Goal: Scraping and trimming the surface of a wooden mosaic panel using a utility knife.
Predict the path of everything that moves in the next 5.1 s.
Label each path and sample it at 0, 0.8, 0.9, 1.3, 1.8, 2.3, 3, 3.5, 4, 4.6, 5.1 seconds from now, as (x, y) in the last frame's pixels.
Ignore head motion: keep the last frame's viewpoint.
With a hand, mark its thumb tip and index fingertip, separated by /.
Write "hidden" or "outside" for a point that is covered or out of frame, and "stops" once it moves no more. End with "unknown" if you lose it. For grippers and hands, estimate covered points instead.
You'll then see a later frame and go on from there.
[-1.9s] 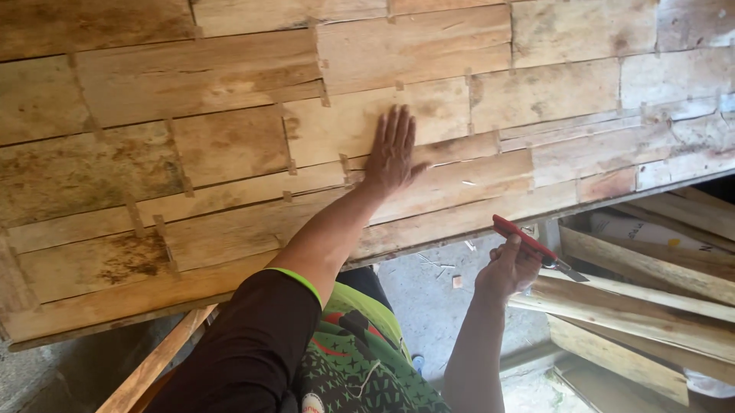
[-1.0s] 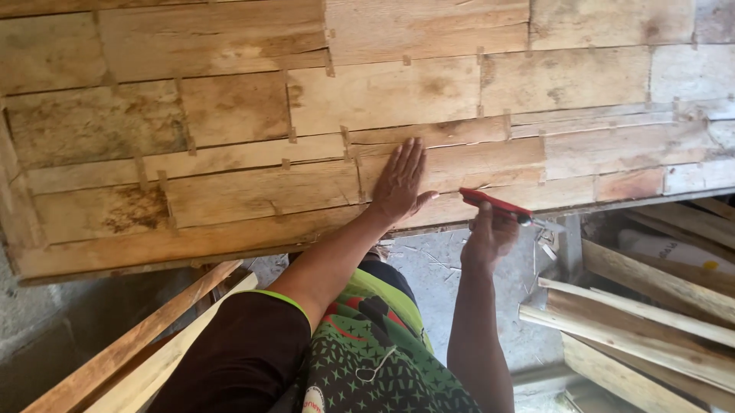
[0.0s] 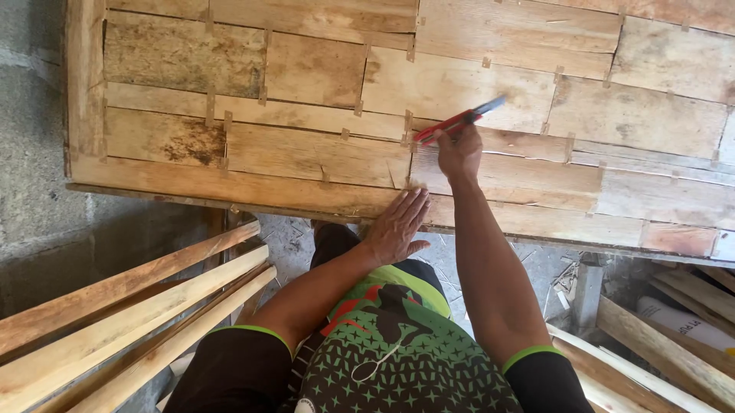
red utility knife: (458, 120) (440, 153) (439, 153) (443, 162) (554, 204) (582, 236) (523, 189) (518, 190) (527, 190) (546, 152) (551, 172)
left hand: (430, 246)/(427, 200) (426, 260)/(427, 213) (420, 270)/(427, 225) (395, 222)/(387, 190) (430, 227)/(423, 185) (518, 232)/(526, 189) (467, 198)/(484, 173) (466, 177)/(483, 150) (468, 176)/(476, 143) (461, 181)/(473, 148) (460, 180)/(471, 147)
right hand: (438, 131)/(447, 127) (424, 171)/(430, 164) (423, 170)/(431, 162) (425, 175)/(435, 168) (530, 198)/(544, 192) (564, 227)/(575, 227) (503, 194)/(508, 189) (497, 192)/(506, 192) (506, 186)/(517, 183) (529, 146)/(545, 147) (535, 161)/(558, 168)

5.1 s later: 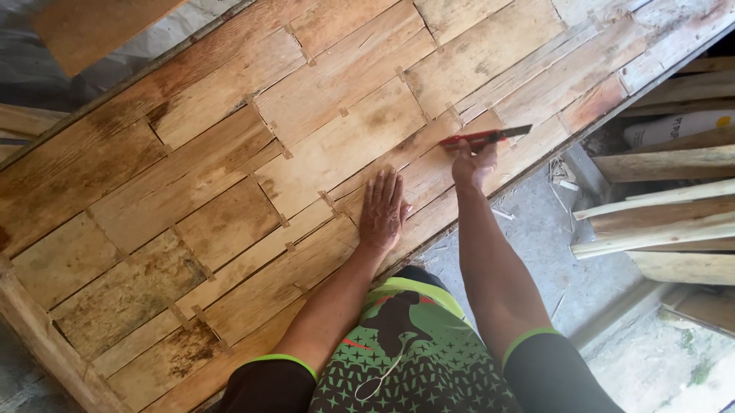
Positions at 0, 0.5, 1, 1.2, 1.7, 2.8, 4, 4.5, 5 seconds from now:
red utility knife: (482, 138) (477, 149) (482, 185) (479, 184) (482, 187) (527, 143) (508, 70) (493, 83) (504, 85)
left hand: (411, 207)/(400, 176) (412, 193)/(402, 162) (385, 175)/(395, 167) (387, 174)/(382, 177) (393, 180)/(393, 174) (461, 191)/(449, 154) (473, 179)/(458, 136) stops
right hand: (463, 139)/(486, 129) (456, 154)/(466, 151) (465, 189)/(475, 183) (464, 187)/(474, 183) (470, 191)/(476, 186) (505, 146)/(510, 145) (489, 82)/(500, 75) (480, 104)/(488, 98) (489, 101)/(498, 96)

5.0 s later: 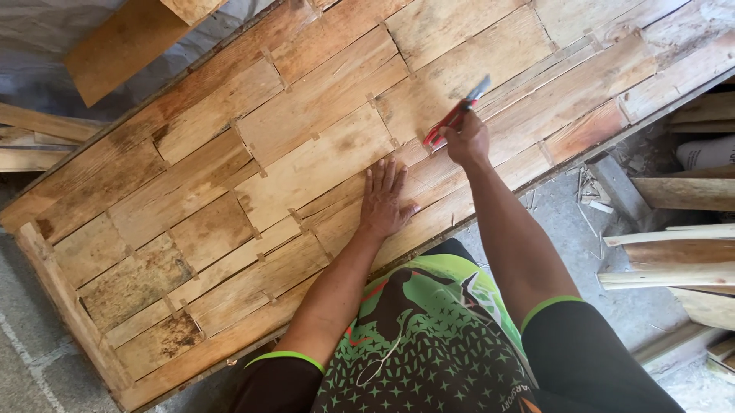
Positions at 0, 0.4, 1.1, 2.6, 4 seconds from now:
red utility knife: (456, 112) (461, 115) (457, 109) (424, 104) (326, 110)
left hand: (420, 206)/(403, 165) (419, 206)/(403, 165) (419, 206)/(402, 164) (416, 206)/(399, 163) (304, 173)/(273, 147)
right hand: (441, 129)/(451, 123) (446, 131)/(458, 123) (439, 123)/(447, 118) (412, 120)/(420, 112) (316, 127)/(324, 116)

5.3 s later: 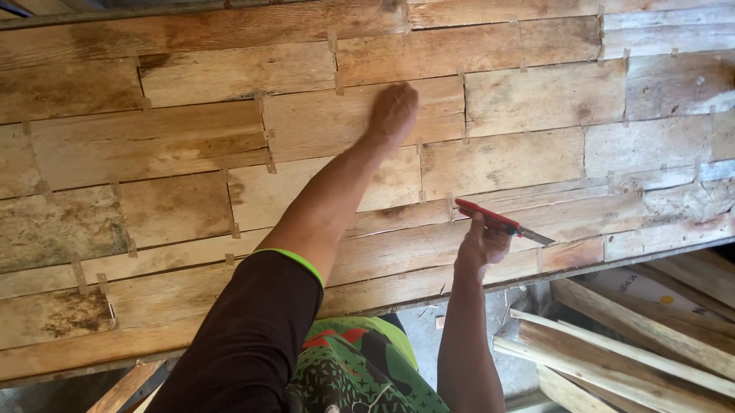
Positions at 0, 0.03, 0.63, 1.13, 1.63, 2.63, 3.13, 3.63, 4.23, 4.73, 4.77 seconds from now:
red utility knife: (501, 221) (502, 220) (514, 210) (533, 204) (539, 212) (545, 232) (552, 238) (543, 238) (509, 185) stops
left hand: (406, 111)/(407, 112) (410, 118)/(411, 121) (404, 146)/(394, 95) (435, 230)/(441, 213) (420, 225)/(433, 215) (435, 263)/(437, 258) (451, 239)/(462, 236) (460, 268)/(453, 262) (425, 241)/(428, 205) (416, 234)/(426, 202) (416, 234)/(425, 202)
right hand: (479, 213)/(490, 219) (481, 213)/(492, 219) (492, 200)/(498, 204) (509, 195)/(520, 201) (515, 200)/(521, 204) (524, 222)/(536, 225) (532, 227)/(545, 233) (525, 227)/(539, 232) (487, 183)/(499, 178) stops

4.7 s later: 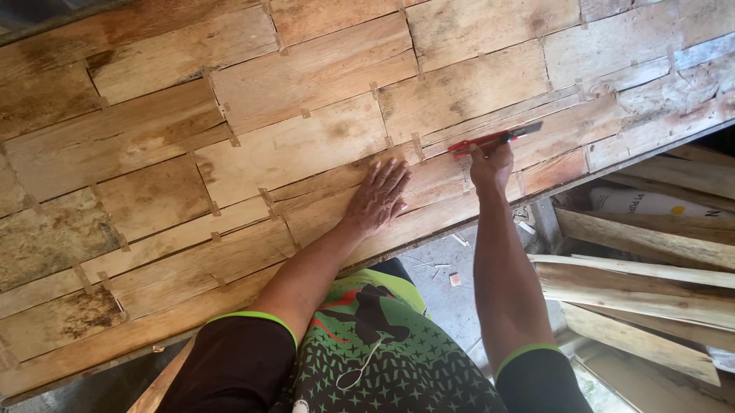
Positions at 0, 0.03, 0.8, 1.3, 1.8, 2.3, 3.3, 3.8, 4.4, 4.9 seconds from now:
red utility knife: (493, 139) (488, 139) (455, 121) (428, 77) (410, 61) (419, 78) (333, 76) (340, 22) outside (334, 7)
left hand: (407, 205)/(411, 172) (407, 205)/(411, 172) (402, 210)/(408, 173) (328, 145)/(304, 109) (327, 145)/(302, 109) (326, 145)/(301, 108) (322, 143)/(285, 106) stops
right hand: (471, 144)/(480, 140) (471, 145)/(480, 141) (436, 124)/(441, 121) (407, 83)/(416, 77) (393, 78)/(401, 69) (401, 91)/(408, 81) (326, 93)/(335, 82) (325, 36)/(336, 21) (299, 17)/(314, 5) (312, 28)/(324, 16)

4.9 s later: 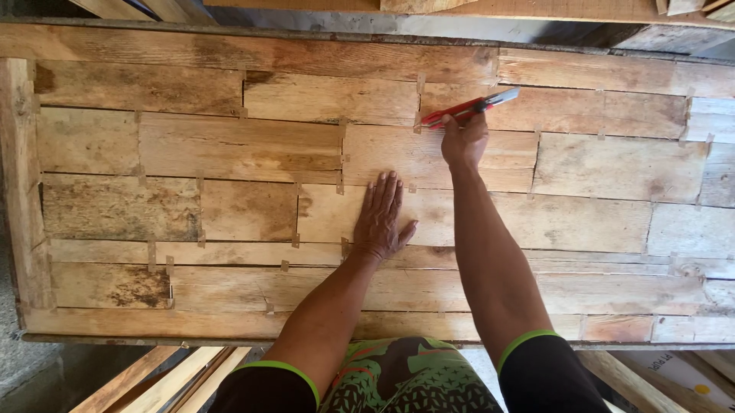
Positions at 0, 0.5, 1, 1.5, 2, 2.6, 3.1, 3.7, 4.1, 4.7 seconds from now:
red utility knife: (466, 109) (466, 104) (466, 65) (473, 74) (522, 91) (499, 190) (562, 324) (581, 272) (581, 270) (577, 277)
left hand: (416, 220)/(397, 178) (415, 221)/(397, 178) (416, 221)/(398, 178) (415, 222)/(397, 179) (416, 222)/(397, 180) (418, 230)/(401, 187) (426, 224)/(417, 189) (509, 327)/(526, 295) (508, 325)/(528, 298) (502, 321)/(523, 292)
right hand: (440, 119)/(453, 112) (436, 117)/(451, 109) (441, 69)/(455, 61) (442, 81)/(456, 76) (505, 96)/(521, 94) (483, 188)/(488, 187) (545, 311)/(547, 309) (556, 269)/(567, 269) (555, 270)/(565, 269) (550, 278)/(561, 277)

